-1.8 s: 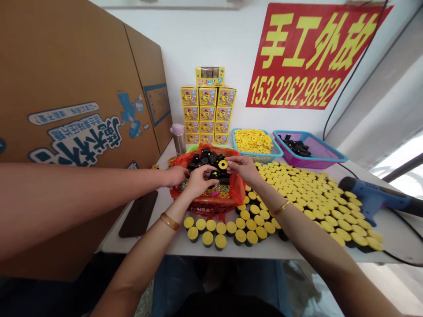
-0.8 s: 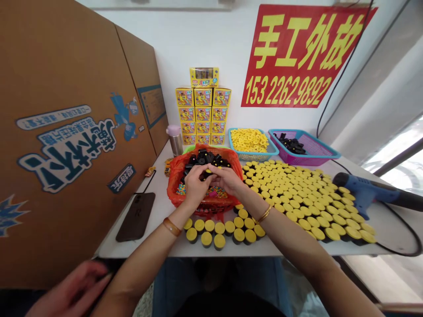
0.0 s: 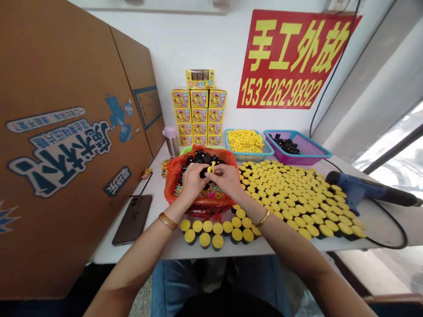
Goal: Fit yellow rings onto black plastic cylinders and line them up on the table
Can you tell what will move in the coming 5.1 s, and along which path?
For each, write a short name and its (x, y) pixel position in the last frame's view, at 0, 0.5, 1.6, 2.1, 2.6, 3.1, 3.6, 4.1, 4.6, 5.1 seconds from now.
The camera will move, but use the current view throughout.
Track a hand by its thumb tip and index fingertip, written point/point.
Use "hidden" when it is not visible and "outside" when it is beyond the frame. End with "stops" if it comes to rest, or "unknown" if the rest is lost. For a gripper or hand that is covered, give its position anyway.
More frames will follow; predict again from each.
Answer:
black plastic cylinder: (207, 174) (206, 175) (197, 171) (180, 225) stops
yellow ring cap: (211, 168) (211, 167) (196, 165) (179, 220) stops
small pink scoop: hidden hidden hidden hidden (210, 195) (211, 192) (212, 188) (200, 183) (211, 174) (215, 186)
black plastic cylinder: hidden hidden hidden hidden hidden (198, 172) (196, 170) (182, 167) (201, 178) (201, 176)
left hand: (209, 175)/(210, 169) (213, 175)/(210, 169) (200, 176)/(198, 164) (174, 230)/(181, 213) (202, 187)/(207, 182) (198, 165)/(201, 168) (200, 166)/(199, 169) (193, 167)/(188, 165) (211, 185)/(209, 179) (211, 184)/(209, 173)
right hand: (206, 175)/(209, 173) (206, 170)/(209, 181) (213, 163)/(207, 172) (209, 189)/(205, 187) (213, 196)/(212, 195) (212, 198)/(204, 201) (213, 190)/(209, 191) (199, 189)/(198, 185) (210, 175)/(207, 176) (214, 186)/(212, 185)

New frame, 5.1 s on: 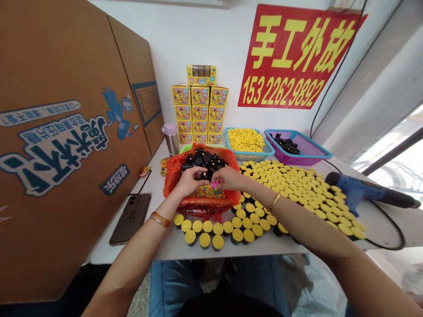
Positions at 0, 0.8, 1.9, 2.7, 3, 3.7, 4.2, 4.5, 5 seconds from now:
black plastic cylinder: (201, 175) (201, 172) (199, 173) (197, 172) (197, 172) (198, 171) (205, 174) (213, 171) (209, 168)
handful of yellow ring caps: hidden (252, 142) (253, 131) (214, 190) stops
yellow ring cap: hidden hidden hidden hidden hidden (203, 168) (209, 170) (214, 165) (212, 162)
left hand: (211, 184)/(209, 172) (207, 176)/(205, 168) (208, 176)/(205, 170) (205, 175)/(202, 170) (206, 175)/(203, 171) (208, 176)/(199, 158) (211, 176)/(209, 169) (219, 172)/(212, 161) (215, 170)/(209, 154)
right hand: (214, 185)/(213, 184) (247, 150)/(254, 140) (244, 131)/(248, 133) (240, 162)/(242, 163) (238, 169)/(237, 167) (202, 168)/(205, 169) (209, 161)/(208, 172) (211, 160)/(209, 169) (214, 154)/(209, 176)

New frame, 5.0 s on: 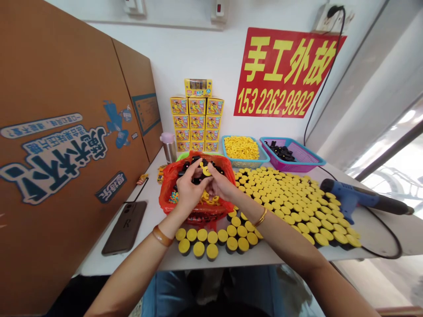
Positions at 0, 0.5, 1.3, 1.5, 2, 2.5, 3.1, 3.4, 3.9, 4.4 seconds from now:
small pink scoop: hidden hidden hidden hidden hidden (202, 194) (197, 190) (194, 187) (204, 180) (204, 175)
black plastic cylinder: (204, 176) (205, 182) (159, 247) (174, 242) stops
yellow ring cap: (206, 170) (209, 179) (160, 240) (174, 237) stops
black plastic cylinder: hidden hidden hidden hidden hidden (189, 176) (182, 174) (182, 175) (194, 184) (194, 184)
left hand: (209, 178)/(204, 162) (210, 184)/(204, 161) (165, 243)/(164, 232) (166, 251)/(170, 230) (189, 187)/(196, 185) (197, 183)/(193, 177) (183, 167)/(180, 171) (183, 170)/(180, 172) (204, 191)/(203, 183) (205, 193)/(202, 181)
right hand: (208, 162)/(204, 184) (205, 174)/(203, 183) (216, 177)/(214, 177) (209, 196)/(206, 193) (211, 202)/(204, 205) (201, 200)/(198, 196) (197, 203)/(198, 204) (192, 192)/(192, 185) (205, 184)/(199, 182) (204, 177)/(202, 177)

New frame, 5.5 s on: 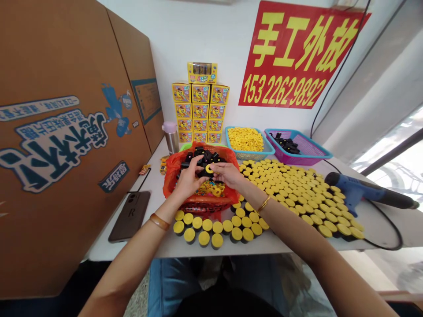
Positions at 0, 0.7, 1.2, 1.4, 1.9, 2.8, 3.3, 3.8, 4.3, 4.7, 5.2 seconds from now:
black plastic cylinder: (201, 172) (204, 174) (206, 174) (207, 175) (205, 177) (213, 178) (211, 183) (213, 198) (216, 212) (218, 222) (218, 222)
yellow ring cap: (210, 168) (209, 165) (208, 168) (210, 168) (207, 171) (215, 173) (212, 177) (214, 192) (217, 206) (218, 217) (218, 217)
left hand: (207, 178)/(203, 156) (210, 173)/(206, 169) (214, 174)/(213, 168) (215, 175)/(212, 167) (216, 179)/(210, 173) (217, 182)/(213, 167) (216, 185)/(214, 175) (217, 219)/(226, 212) (219, 217)/(228, 222) (187, 172)/(193, 173) (193, 172)/(197, 173)
right hand: (209, 167)/(210, 166) (204, 166)/(204, 174) (208, 167)/(209, 176) (208, 169)/(211, 176) (212, 164)/(209, 185) (210, 166)/(213, 184) (211, 163)/(214, 186) (213, 174)/(217, 180) (213, 173)/(216, 180) (206, 191)/(203, 187) (210, 179)/(206, 175)

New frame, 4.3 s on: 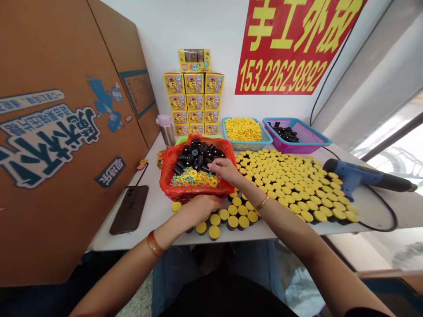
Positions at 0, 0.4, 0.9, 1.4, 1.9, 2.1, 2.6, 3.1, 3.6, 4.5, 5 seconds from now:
black plastic cylinder: (212, 202) (214, 212) stops
yellow ring cap: (212, 197) (214, 207) stops
black plastic cylinder: hidden hidden hidden hidden hidden hidden hidden hidden (199, 166) (180, 154) (182, 155)
left hand: (215, 207)/(224, 212) (182, 165)/(189, 165) (189, 165)/(193, 166) (196, 172)/(201, 169) (144, 187)/(148, 187) (156, 212)/(160, 212) (148, 233)/(160, 223) (176, 178)/(185, 176) (198, 173)/(202, 167) (177, 148)/(180, 151) (181, 148)/(183, 151)
right hand: (207, 165)/(211, 171) (203, 182)/(200, 179) (206, 171)/(202, 167) (207, 174)/(207, 174) (206, 187)/(206, 189) (205, 188)/(205, 190) (206, 187)/(206, 189) (208, 185)/(205, 187) (204, 170)/(201, 170) (191, 177)/(189, 176) (199, 177)/(199, 178)

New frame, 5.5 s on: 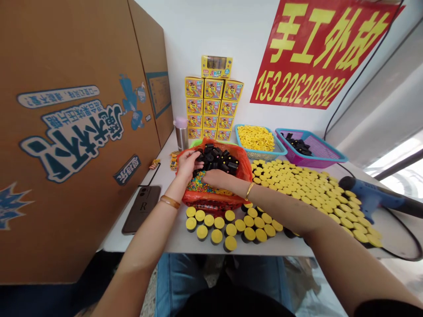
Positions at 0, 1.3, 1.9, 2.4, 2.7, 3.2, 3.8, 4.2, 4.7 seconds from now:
black plastic cylinder: (199, 158) (209, 167) (211, 166) (220, 170) (221, 172) (224, 172) (219, 170) (218, 166) (220, 165)
yellow ring cap: hidden hidden (223, 170) (226, 170) (228, 171) (229, 170) (223, 167) (222, 162) (223, 161)
left hand: (201, 151)/(197, 154) (218, 174)/(215, 165) (217, 172)/(217, 162) (229, 176)/(228, 166) (228, 175)/(227, 169) (228, 174)/(229, 165) (226, 168)/(222, 164) (222, 165)/(217, 162) (225, 166)/(222, 160)
right hand: (208, 180)/(206, 184) (219, 165)/(217, 166) (221, 170)/(221, 170) (226, 167)/(226, 167) (227, 165)/(225, 167) (225, 160)/(225, 165) (224, 160)/(219, 167) (226, 165)/(222, 166) (223, 172)/(221, 165)

